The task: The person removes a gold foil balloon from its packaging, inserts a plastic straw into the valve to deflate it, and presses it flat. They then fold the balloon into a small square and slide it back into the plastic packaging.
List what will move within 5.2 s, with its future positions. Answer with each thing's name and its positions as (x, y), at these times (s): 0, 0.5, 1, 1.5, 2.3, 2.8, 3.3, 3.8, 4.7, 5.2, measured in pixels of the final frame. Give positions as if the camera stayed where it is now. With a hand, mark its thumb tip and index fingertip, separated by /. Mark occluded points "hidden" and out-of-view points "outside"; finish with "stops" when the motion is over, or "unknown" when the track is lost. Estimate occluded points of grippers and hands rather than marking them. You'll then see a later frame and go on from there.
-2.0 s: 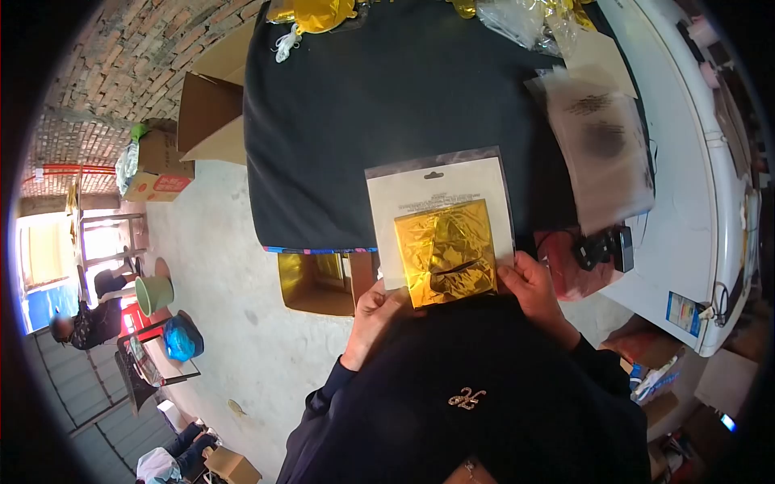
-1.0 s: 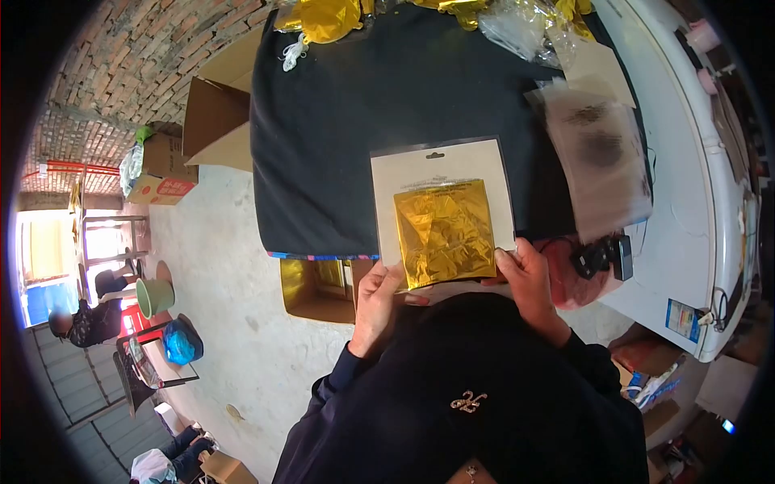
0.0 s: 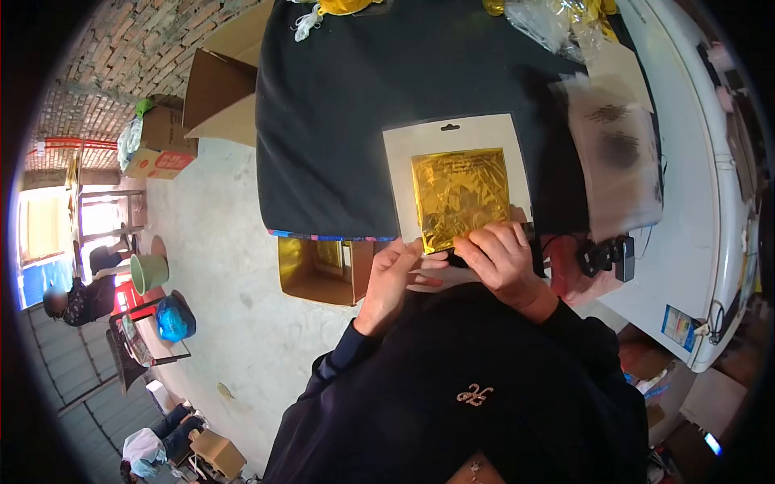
gold foil balloon in clear sleeve with backing card: (458, 186) (458, 176) (459, 175) (457, 175) (453, 173) (453, 167) (454, 166) (455, 167) (455, 145) (455, 145)
left hand: (415, 240)/(433, 239) (414, 238)/(430, 242) (413, 231)/(432, 243) (416, 232)/(431, 242) (376, 239)/(370, 236) (487, 215)/(486, 164) (483, 208)/(485, 163) (492, 215)/(485, 160) (491, 194)/(486, 136) (494, 197)/(494, 146)
right hand: (468, 255)/(460, 240) (471, 244)/(468, 228) (514, 243)/(529, 223) (499, 237)/(491, 220) (499, 231)/(485, 216) (496, 233)/(483, 219) (511, 238)/(502, 220) (497, 247)/(493, 230) (489, 228)/(488, 213) (474, 235)/(479, 212)

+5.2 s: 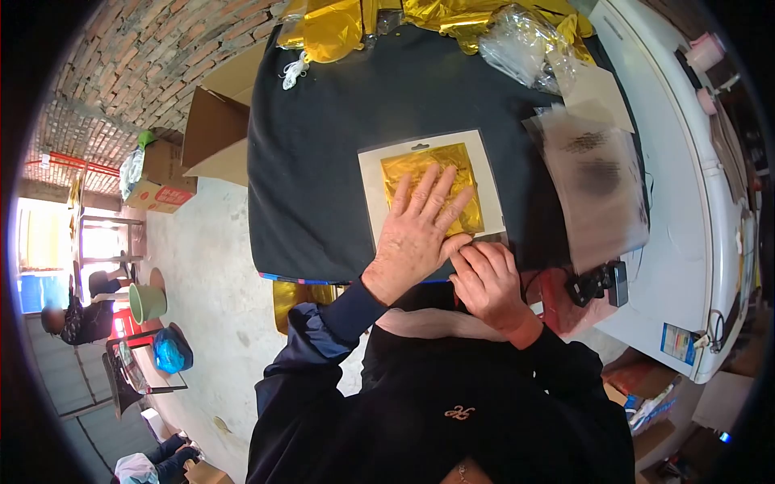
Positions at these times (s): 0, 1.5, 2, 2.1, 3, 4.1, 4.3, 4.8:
left hand: (471, 239)/(469, 188) (423, 244)/(433, 203) (425, 246)/(439, 203) (437, 248)/(450, 200) (470, 220)/(474, 177) (433, 187)/(419, 132) (352, 143)/(378, 111) (369, 146)/(390, 127)
right hand: (453, 276)/(456, 254) (446, 275)/(440, 259) (448, 275)/(441, 258) (448, 276)/(440, 258) (455, 288)/(444, 265) (524, 38)/(523, 33) (523, 47)/(520, 38) (546, 36)/(545, 32)

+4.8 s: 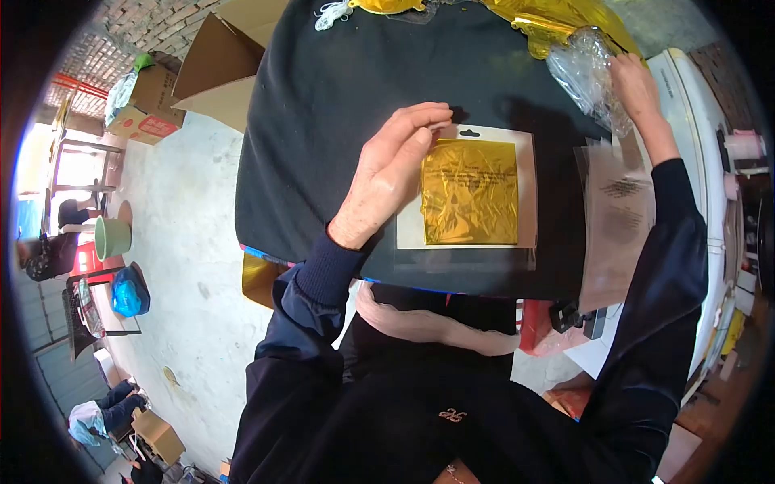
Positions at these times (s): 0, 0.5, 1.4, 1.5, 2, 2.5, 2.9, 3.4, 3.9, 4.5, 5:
gold foil balloon in clear sleeve with backing card: (466, 189) (472, 191) (466, 187) (466, 188) (465, 185) (463, 187) (459, 186) (464, 198) (462, 194) (462, 194) (461, 211)
thin translucent plastic straw: hidden (589, 144) (549, 181) (549, 181) (549, 181) (549, 181) (549, 181) (549, 181) hidden hidden hidden
left hand: (424, 128)/(449, 111) (421, 136)/(439, 122) (407, 293)/(414, 272) (410, 292)/(416, 269) (434, 264)/(414, 215) (447, 253)/(412, 187) (450, 241)/(417, 173) (427, 247)/(410, 193) (420, 242)/(416, 184) (426, 241)/(421, 188) (446, 297)/(428, 241)
right hand: (615, 71)/(614, 67) (593, 167)/(598, 165) (470, 245)/(463, 232) (472, 244)/(466, 233) (462, 237)/(464, 230) (461, 235)/(460, 231) (461, 236)/(456, 229) (479, 221)/(480, 177) (479, 221)/(476, 177) (481, 221)/(476, 177) (487, 226)/(471, 187)

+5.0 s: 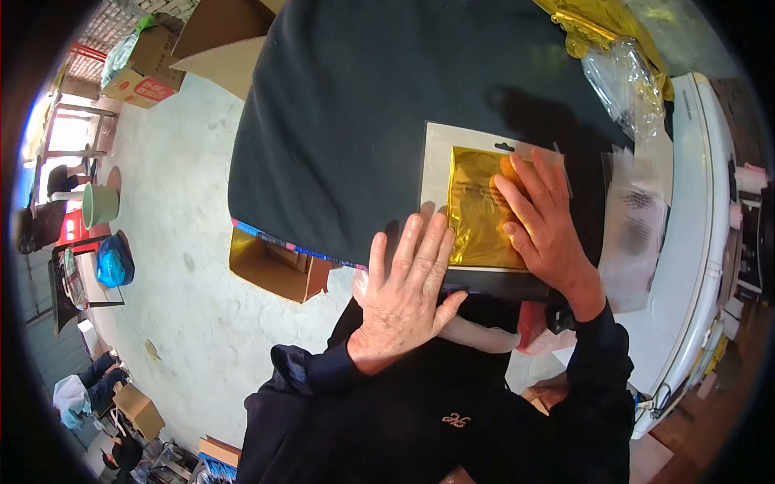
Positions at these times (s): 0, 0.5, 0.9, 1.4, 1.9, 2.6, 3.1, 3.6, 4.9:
gold foil balloon in clear sleeve with backing card: (492, 203) (506, 220) (499, 215) (509, 226) stops
thin translucent plastic straw: hidden (567, 162) (564, 165) (558, 250) (516, 305) (507, 304) (513, 302) (512, 302) (491, 280)
left hand: (458, 293)/(446, 232) (462, 308)/(462, 279) (489, 245)/(515, 199) (493, 233)/(503, 186) (507, 212)/(524, 178) (508, 215)/(522, 177) (508, 222)/(522, 177) (505, 245)/(523, 181) (514, 216)/(531, 180)
right hand: (510, 222)/(499, 178) (577, 190)/(588, 169) (566, 171)/(576, 169) (569, 271)/(573, 265) (526, 318)/(535, 312) (517, 316)/(524, 310) (525, 319)/(531, 315) (522, 324)/(528, 319) (494, 301)/(503, 296)

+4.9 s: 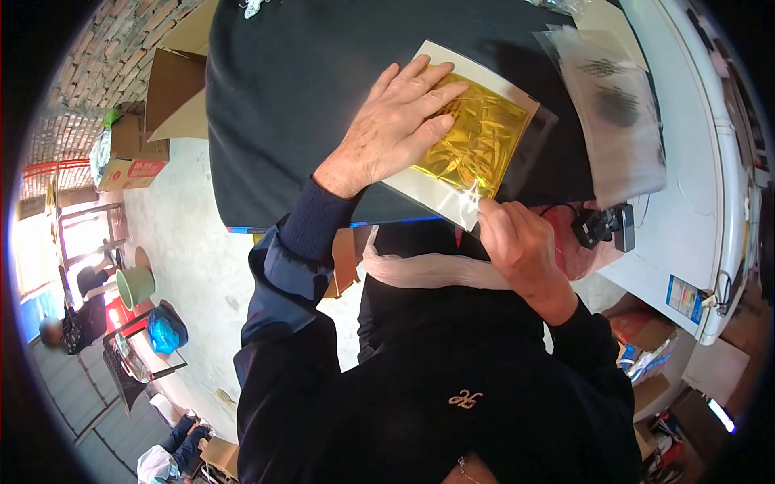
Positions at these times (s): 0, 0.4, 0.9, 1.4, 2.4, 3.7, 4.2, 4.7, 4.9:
thin translucent plastic straw: (467, 196) (460, 197) (454, 191) (459, 193) (467, 203) (460, 190) stops
left hand: (453, 122)/(463, 86) (449, 120)/(466, 91) (468, 118)/(481, 80) (471, 133)/(482, 95) (473, 141)/(483, 96) unknown
right hand: (482, 217)/(484, 207) (474, 217)/(478, 212) (466, 210)/(476, 214) (471, 209)/(473, 213) (482, 221)/(490, 221) (470, 210)/(480, 207) (466, 207)/(476, 207) stops

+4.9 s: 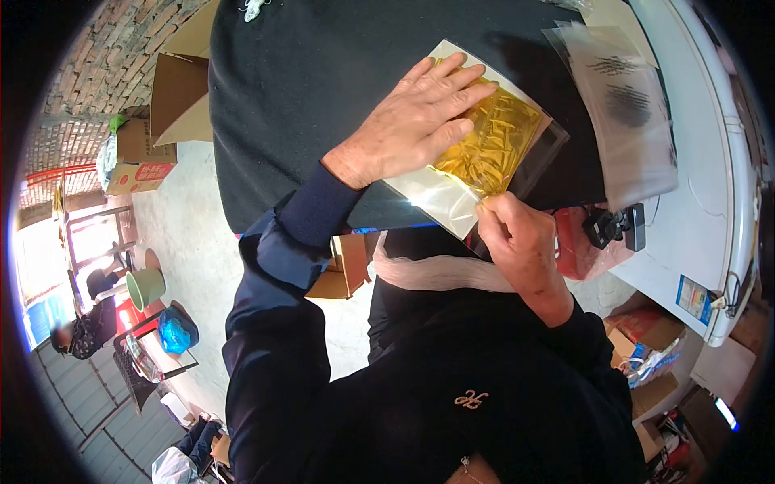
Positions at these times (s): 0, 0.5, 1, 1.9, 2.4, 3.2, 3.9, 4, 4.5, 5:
gold foil balloon in clear sleeve with backing card: (465, 138) (455, 138) (455, 137) (452, 132) (436, 124) (427, 129) (425, 135) (425, 135) (421, 122) (426, 125)
thin translucent plastic straw: (469, 196) (463, 200) (468, 196) (582, 87) hidden hidden hidden hidden hidden hidden
left hand: (472, 127)/(490, 89) (422, 138)/(448, 106) (424, 142)/(447, 107) (416, 162)/(443, 106) (475, 204)/(494, 158) (436, 206)/(449, 162) (440, 190)/(440, 182) (442, 190)/(439, 182) (438, 186)/(440, 176) (432, 217)/(434, 209)
right hand: (479, 208)/(493, 212) (480, 217)/(486, 215) (478, 212)/(491, 216) (612, 115)/(616, 114) outside (531, 172)/(524, 156) (481, 191)/(463, 178) (482, 182)/(462, 167) (472, 170)/(457, 151) (470, 175)/(461, 163)

